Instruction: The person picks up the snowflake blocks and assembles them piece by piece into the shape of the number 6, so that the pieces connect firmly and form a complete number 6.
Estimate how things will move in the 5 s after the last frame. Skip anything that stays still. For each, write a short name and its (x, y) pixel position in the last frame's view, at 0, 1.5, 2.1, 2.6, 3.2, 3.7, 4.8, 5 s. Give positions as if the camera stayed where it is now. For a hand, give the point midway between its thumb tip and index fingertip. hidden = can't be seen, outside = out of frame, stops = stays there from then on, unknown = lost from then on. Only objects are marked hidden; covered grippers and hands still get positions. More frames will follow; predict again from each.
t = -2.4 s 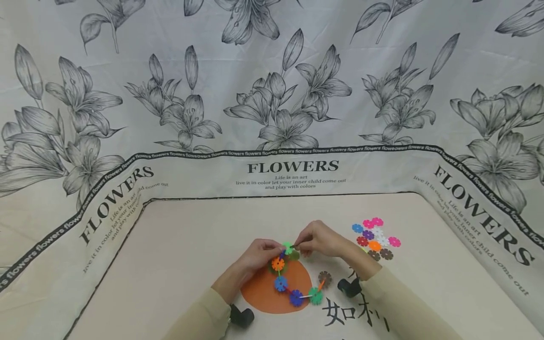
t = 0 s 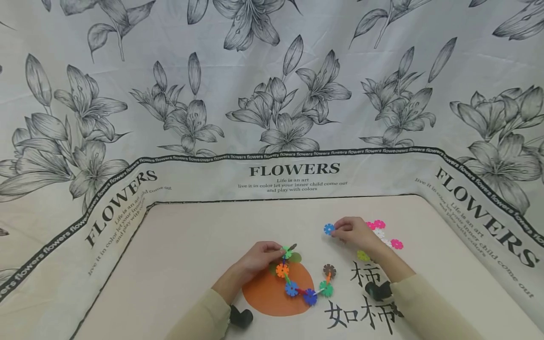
brown snowflake block: (292, 247) (289, 246) (289, 246) (287, 249) (280, 252) (279, 252) stops
light blue snowflake block: (329, 230) (296, 240) (295, 241) (292, 240) (286, 243) (283, 244) stops
purple snowflake block: (370, 237) (370, 237) (370, 237) (370, 237) (370, 237) (370, 237) (364, 235) (345, 234)
right hand: (339, 231) (305, 237) (304, 238) (301, 238) (316, 232) (379, 228) (371, 234) (354, 233)

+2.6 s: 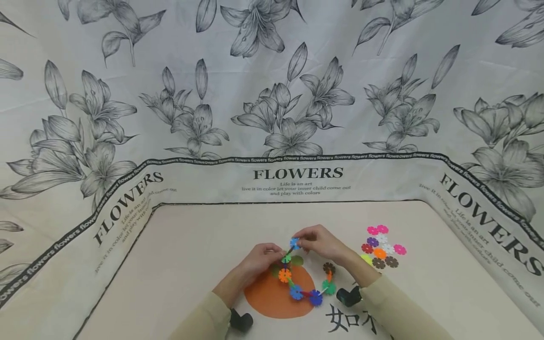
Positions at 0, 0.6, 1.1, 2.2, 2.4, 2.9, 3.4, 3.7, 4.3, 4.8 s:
light blue snowflake block: (294, 243) (288, 245) (285, 246) (287, 250) stops
purple snowflake block: (372, 243) (372, 243) (372, 243) (366, 239) (348, 238) (308, 242) (296, 247) stops
right hand: (303, 241) (318, 236) (382, 232) (374, 238) (356, 237) (320, 243) (307, 248) stops

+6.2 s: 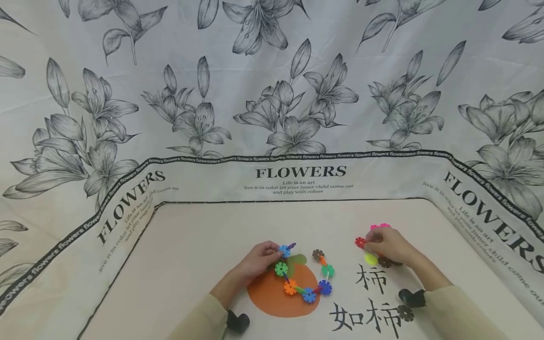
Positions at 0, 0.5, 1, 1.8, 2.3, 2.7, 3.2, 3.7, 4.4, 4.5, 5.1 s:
light blue snowflake block: (285, 250) (284, 250) (284, 250) (285, 251) (285, 253) (283, 258) (280, 263) stops
purple snowflake block: (292, 246) (291, 245) (291, 245) (291, 247) (290, 248) (286, 253) (284, 256) stops
red snowflake block: (360, 242) (323, 238) (303, 239) (298, 243) (296, 243) (292, 247) stops
right hand: (371, 244) (335, 237) (313, 237) (308, 242) (305, 240) (302, 244) (299, 248) (307, 244) (378, 252) (379, 256) (370, 255)

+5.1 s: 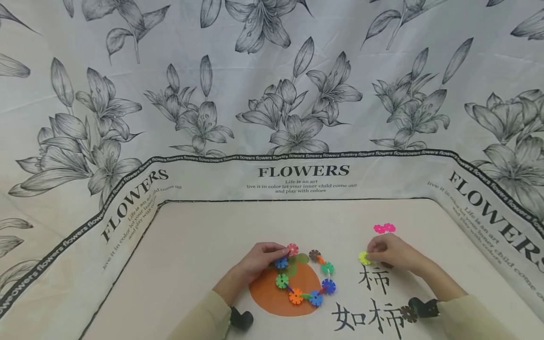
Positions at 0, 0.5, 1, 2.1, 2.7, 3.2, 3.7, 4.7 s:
yellow snowflake block: (364, 257) (328, 243) (307, 246) (299, 248) (296, 248) (296, 250) (298, 254) (299, 256)
right hand: (373, 255) (339, 241) (317, 248) (310, 251) (306, 251) (307, 250) (320, 258) (318, 259)

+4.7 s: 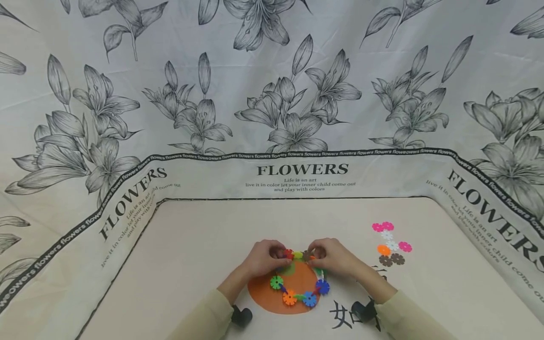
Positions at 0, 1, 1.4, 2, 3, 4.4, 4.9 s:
pink snowflake block: (405, 246) (405, 246) (405, 246) (405, 246) (405, 246) (349, 241) (299, 248)
left hand: (297, 255) (299, 255) (299, 255) (290, 257) (281, 261) stops
right hand: (316, 258) (313, 257) (313, 258) (320, 253) (408, 236) (357, 236) (308, 243)

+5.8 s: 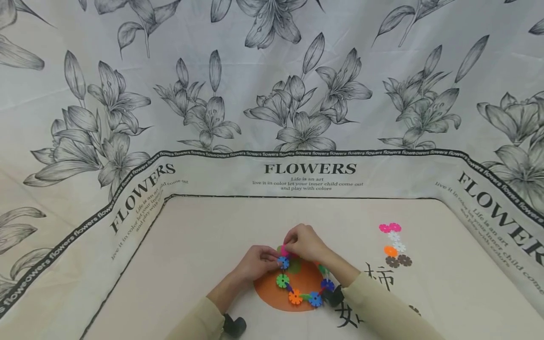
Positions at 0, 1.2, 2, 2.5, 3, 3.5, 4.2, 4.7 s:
right hand: (293, 245) (292, 249) (292, 249) (292, 251) (292, 251) (290, 255) (323, 232) (397, 221)

